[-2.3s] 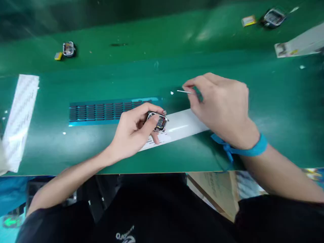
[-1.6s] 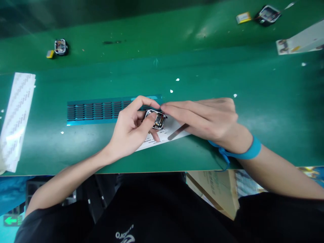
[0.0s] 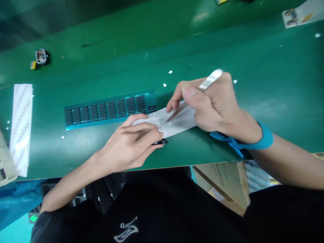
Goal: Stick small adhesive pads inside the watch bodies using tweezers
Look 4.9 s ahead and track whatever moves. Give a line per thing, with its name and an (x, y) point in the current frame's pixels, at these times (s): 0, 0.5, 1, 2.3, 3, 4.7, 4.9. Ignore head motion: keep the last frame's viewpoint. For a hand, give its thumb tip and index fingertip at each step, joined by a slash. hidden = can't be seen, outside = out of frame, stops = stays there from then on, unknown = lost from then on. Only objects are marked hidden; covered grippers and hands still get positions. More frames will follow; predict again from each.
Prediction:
metal tweezers: (196, 92) (174, 101) (173, 100) (191, 80) (190, 80) (195, 89) (198, 90)
black watch body with yellow battery: (158, 142) (152, 137) (150, 134) (164, 126) (162, 126) (152, 115) (157, 134)
left hand: (163, 143)/(163, 142) (152, 137)/(156, 135) (152, 135)/(155, 132) (172, 139)/(175, 116) (170, 133)/(176, 119) (145, 117)/(154, 113) (146, 122)/(156, 120)
right hand: (179, 84)/(178, 115) (160, 101)/(166, 121) (158, 115)/(167, 127) (171, 79)/(172, 106) (168, 83)/(170, 112) (167, 89)/(161, 86) (170, 85)/(159, 81)

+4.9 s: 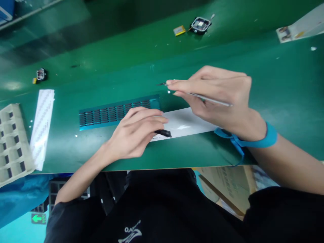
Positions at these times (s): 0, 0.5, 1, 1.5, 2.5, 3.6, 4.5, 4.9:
metal tweezers: (198, 96) (190, 129) (180, 137) (182, 142) hidden (193, 126) (182, 143) (182, 139)
black watch body with yellow battery: (162, 133) (129, 99) (133, 104) (134, 107) (132, 104) (130, 103) (91, 75) (79, 67)
black watch body with yellow battery: (200, 26) (200, 26) (200, 26) (200, 26) (200, 26) (200, 26) (200, 26) (164, 23)
left hand: (152, 122)/(161, 121) (134, 98)/(129, 102) (140, 107)/(129, 112) (147, 111)/(132, 116) (149, 102)/(139, 108) (152, 106)/(138, 108) (98, 58)/(92, 49) (157, 42)/(158, 35)
right hand: (174, 91)/(164, 88) (171, 118)/(153, 117) (162, 124)/(147, 128) (162, 129)/(152, 132) unknown

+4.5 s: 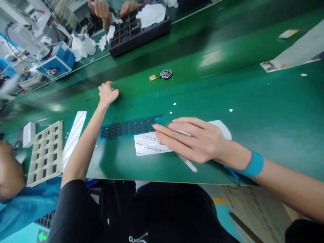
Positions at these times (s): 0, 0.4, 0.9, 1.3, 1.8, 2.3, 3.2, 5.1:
metal tweezers: (178, 154) (178, 151) (196, 145) (171, 133) (173, 147) (178, 143) (175, 140) hidden
black watch body with yellow battery: (103, 108) (90, 104) stops
black watch body with yellow battery: (166, 74) (163, 73) (150, 101) (150, 126) (156, 133) (154, 133) (154, 135) (155, 136)
left hand: (120, 90)/(116, 84) (163, 78)/(164, 73) (156, 98)/(157, 96) (155, 124)/(159, 119) (156, 130)/(164, 125) (156, 126)/(161, 126) (162, 129)/(162, 131) (164, 134)/(165, 133)
right hand: (160, 139)/(156, 135) (161, 137)/(158, 133) (176, 130)/(162, 125) (161, 135)/(160, 129) (163, 133)/(160, 134) (165, 131)/(159, 133) (168, 129)/(157, 130) unknown

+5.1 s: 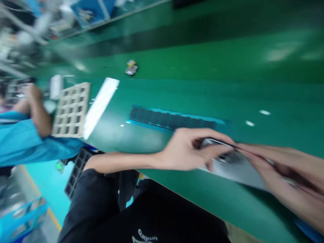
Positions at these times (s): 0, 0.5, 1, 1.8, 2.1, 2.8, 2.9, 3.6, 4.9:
metal tweezers: hidden hidden (282, 166) (286, 130) (256, 172) (233, 174) (229, 174) (293, 155) (287, 134)
black watch body with yellow battery: (217, 148) (218, 149) (219, 150) (217, 149) (219, 148) (218, 151) (217, 151) (230, 160) (199, 154)

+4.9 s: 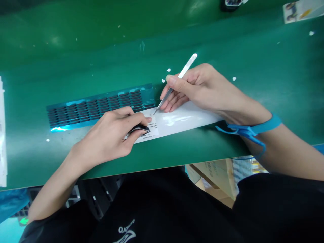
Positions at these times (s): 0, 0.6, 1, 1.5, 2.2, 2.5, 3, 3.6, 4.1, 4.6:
metal tweezers: (176, 83) (209, 67) (197, 79) (191, 81) (213, 77) (189, 81) (185, 97) (218, 92) (186, 148) (184, 149)
black watch body with yellow battery: (138, 130) (146, 119) (154, 125) (154, 126) (151, 124) (149, 124) (148, 118) (104, 79) (122, 95) (129, 102)
left hand: (141, 127)/(149, 125) (151, 125)/(159, 112) (155, 137)/(168, 117) (154, 135)/(167, 118) (149, 124)/(161, 114) (146, 124)/(157, 121) (143, 118)/(151, 114) (104, 71)/(115, 84) (126, 92)/(118, 102) (134, 103)/(110, 114)
right hand: (162, 83)/(161, 102) (191, 60)/(177, 87) (174, 77)/(168, 104) (169, 83)/(169, 107) (184, 71)/(170, 100) (165, 90)/(164, 102) (160, 105)/(154, 109) (177, 90)/(166, 69) (161, 130)/(151, 138) (162, 130)/(146, 138)

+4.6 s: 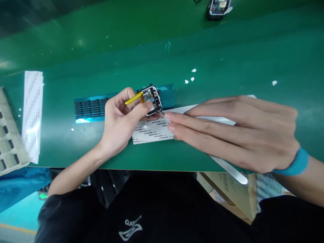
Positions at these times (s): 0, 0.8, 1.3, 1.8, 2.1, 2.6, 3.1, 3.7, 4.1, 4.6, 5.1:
metal tweezers: (207, 154) (220, 156) (215, 155) (217, 146) (217, 141) (228, 149) (218, 143) (208, 149) (212, 138) (197, 128) (190, 123)
black watch body with yellow battery: (151, 101) (153, 104) (154, 103) (152, 96) (151, 97) (155, 104) (158, 110) (110, 56) (88, 30) stops
black watch body with yellow battery: (219, 7) (219, 7) (219, 7) (219, 7) (219, 7) (219, 7) (219, 7) (219, 7) outside (171, 123) (163, 116)
left hand: (155, 102)/(131, 111) (157, 108)/(135, 114) (159, 105)/(134, 114) (158, 98)/(146, 91) (162, 99)/(144, 97) (166, 103)/(141, 107) (168, 110)/(146, 110) (129, 14)/(114, 14) (167, 30)/(157, 11) (175, 111)/(168, 104) (177, 114)/(167, 107)

